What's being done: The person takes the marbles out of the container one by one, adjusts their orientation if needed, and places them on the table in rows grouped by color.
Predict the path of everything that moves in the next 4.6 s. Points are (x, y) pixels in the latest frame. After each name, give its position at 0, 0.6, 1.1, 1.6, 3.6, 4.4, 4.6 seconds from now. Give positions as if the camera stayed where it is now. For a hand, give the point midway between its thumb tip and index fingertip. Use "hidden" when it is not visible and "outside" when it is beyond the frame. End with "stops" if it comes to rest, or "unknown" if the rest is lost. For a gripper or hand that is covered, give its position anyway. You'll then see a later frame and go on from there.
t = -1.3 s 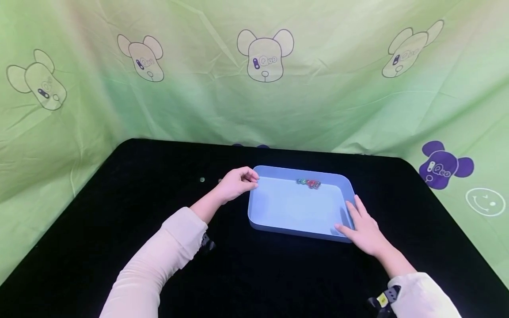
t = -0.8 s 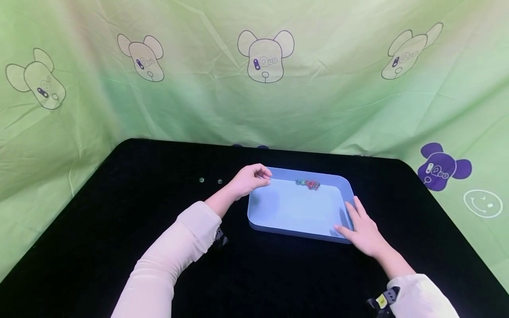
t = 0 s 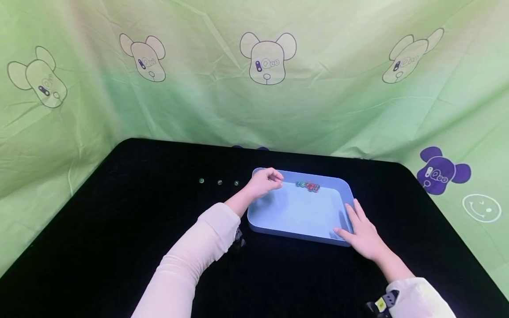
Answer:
left hand: (295, 182) (309, 181) (312, 181) (312, 181) (312, 183) (309, 185) (307, 185)

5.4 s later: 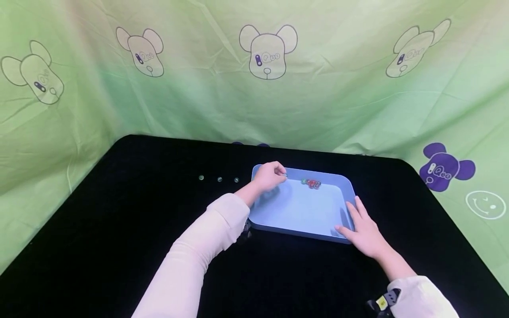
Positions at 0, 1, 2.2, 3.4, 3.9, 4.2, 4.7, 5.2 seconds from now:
green glass marble: hidden (269, 179) (235, 176) (203, 174) (192, 173) (188, 173) stops
left hand: (298, 176) (281, 179) (248, 176) (217, 176) (206, 174) (201, 174) stops

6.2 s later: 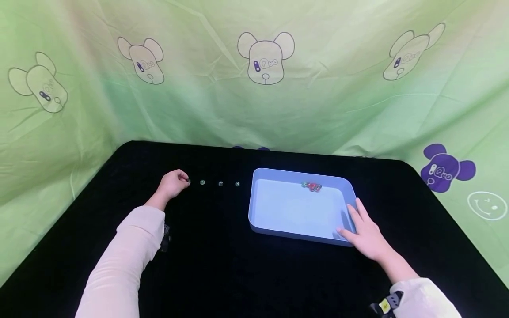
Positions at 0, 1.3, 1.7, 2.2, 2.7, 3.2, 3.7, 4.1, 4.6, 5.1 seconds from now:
left hand: (201, 181) (222, 182) (236, 185) (253, 189) (269, 187) (286, 189) (301, 186) (308, 184) (313, 181) (317, 181)

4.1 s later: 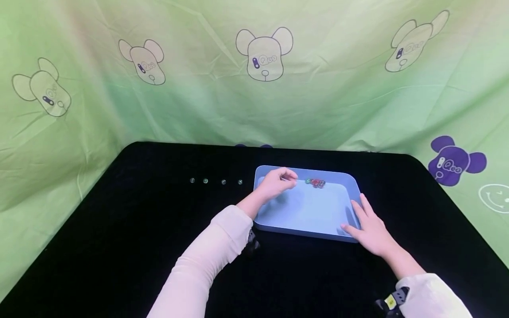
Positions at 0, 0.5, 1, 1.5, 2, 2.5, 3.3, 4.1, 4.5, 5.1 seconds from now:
left hand: (310, 181) (316, 177) (320, 178) (319, 178) (319, 179) (321, 180) (322, 181) (321, 182) (320, 182) (317, 186)

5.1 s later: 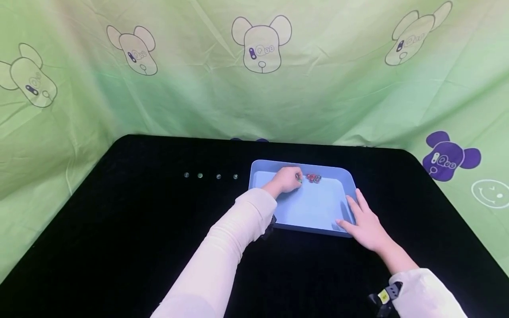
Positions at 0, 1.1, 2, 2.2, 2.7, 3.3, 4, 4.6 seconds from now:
green glass marble: (298, 177) (296, 182) (269, 181) (266, 180) (252, 179) (234, 177) (215, 177) (198, 179)
left hand: (313, 182) (310, 183) (283, 182) (279, 182) (267, 180) (248, 177) (229, 178) (213, 180)

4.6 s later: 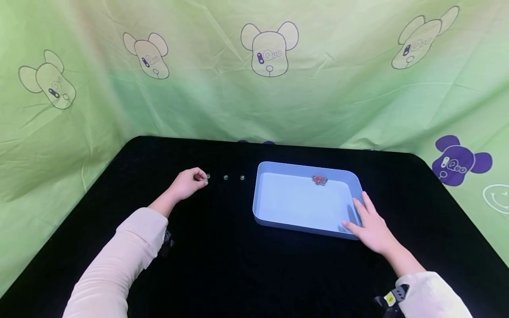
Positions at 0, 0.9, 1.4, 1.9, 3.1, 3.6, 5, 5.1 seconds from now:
green glass marble: (206, 179) (187, 177) (183, 175) stops
left hand: (220, 180) (200, 176) (196, 175) (195, 173) (194, 172) (194, 174) (223, 182) (226, 182)

